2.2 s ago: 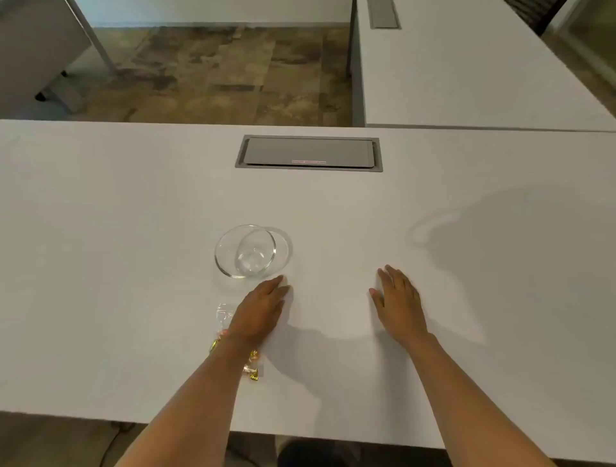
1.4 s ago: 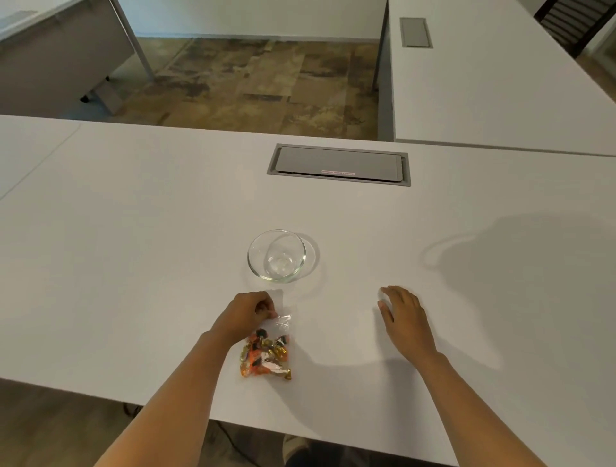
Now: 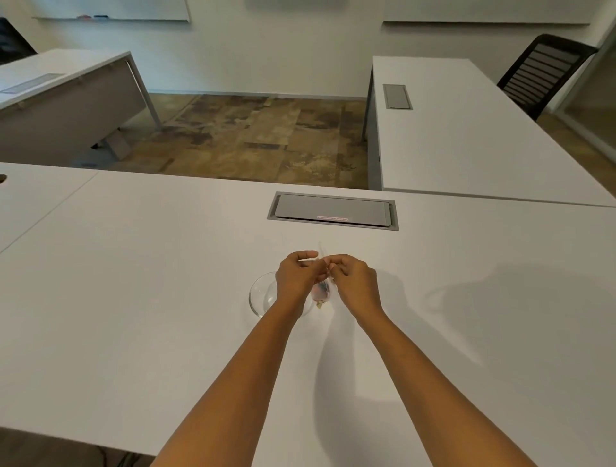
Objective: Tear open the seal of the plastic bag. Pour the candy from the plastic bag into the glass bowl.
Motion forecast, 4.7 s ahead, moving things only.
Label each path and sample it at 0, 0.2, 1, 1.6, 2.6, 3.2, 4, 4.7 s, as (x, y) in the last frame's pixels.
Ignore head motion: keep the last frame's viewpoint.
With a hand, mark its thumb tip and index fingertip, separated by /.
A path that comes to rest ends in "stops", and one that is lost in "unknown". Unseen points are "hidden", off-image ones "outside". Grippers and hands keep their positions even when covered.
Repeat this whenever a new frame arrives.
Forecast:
clear plastic bag: (321, 284) (323, 283) (328, 282) (331, 281) (321, 259) (300, 273) (290, 272) (283, 280)
bunch of orange and gold wrapped candies: (321, 294) (323, 293) (328, 291) (330, 289) (319, 263) (305, 281) (298, 278) (290, 283)
left hand: (326, 258)/(316, 255) (325, 260)/(321, 259) (330, 266)/(323, 258) (316, 263)/(317, 262) (302, 239)/(311, 234) (272, 255)/(290, 252) (253, 268)/(266, 258) (257, 283)/(260, 284)
right hand: (334, 261)/(329, 257) (334, 261)/(330, 258) (335, 259)/(335, 256) (352, 262)/(352, 253) (363, 260)/(359, 244) (335, 272)/(333, 270) (315, 259)/(316, 259) (298, 261)/(293, 259)

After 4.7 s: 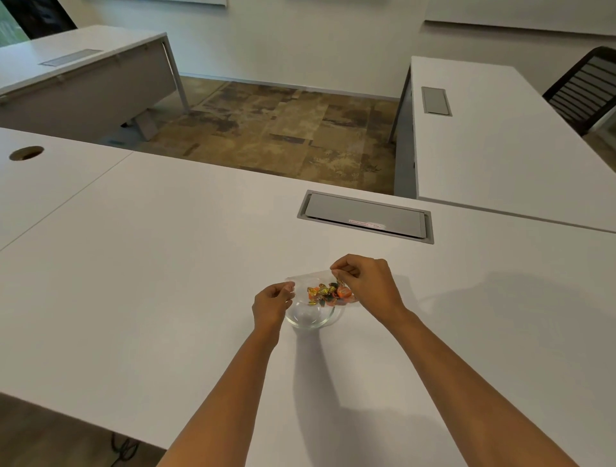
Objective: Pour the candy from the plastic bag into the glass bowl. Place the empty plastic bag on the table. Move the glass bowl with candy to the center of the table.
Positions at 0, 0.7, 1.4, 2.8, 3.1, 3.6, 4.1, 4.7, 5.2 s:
clear plastic bag: (321, 289) (316, 287) (316, 287) (331, 275) (340, 276) (337, 317) (308, 364) (301, 367) (301, 367)
bunch of orange and gold wrapped candies: (329, 294) (318, 294) (320, 297) (306, 313) (306, 313) (306, 313) (306, 313) (306, 313) (303, 307)
left hand: (290, 287)/(291, 287) (287, 293)/(294, 291) (289, 292)/(296, 290) (307, 273)/(304, 265) (314, 274)/(314, 261) (310, 316)/(313, 295) (275, 365)/(280, 339) (267, 343)/(262, 325) (282, 292)/(284, 290)
right hand: (338, 270)/(333, 268) (331, 268)/(328, 269) (345, 283)/(339, 279) (361, 265)/(359, 263) (376, 265)/(371, 264) (368, 310)/(366, 312) (338, 371)/(335, 361) (328, 357)/(342, 338) (307, 333)/(325, 296)

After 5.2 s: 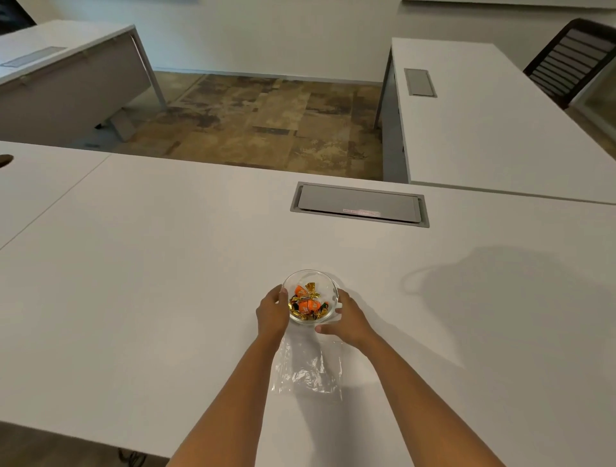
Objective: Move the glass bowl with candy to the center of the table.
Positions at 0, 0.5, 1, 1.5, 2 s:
glass bowl: (310, 297) (330, 280) (449, 238) (518, 247) (522, 249)
bunch of orange and gold wrapped candies: (308, 303) (328, 286) (449, 244) (523, 250) (527, 251)
left hand: (283, 289)/(284, 287) (297, 271)/(304, 271) (409, 232)/(408, 230) (474, 248)/(470, 243) (481, 251)/(475, 248)
right hand: (312, 328)/(327, 289) (331, 310)/(347, 274) (443, 268)/(457, 237) (510, 280)/(513, 250) (512, 282)/(515, 253)

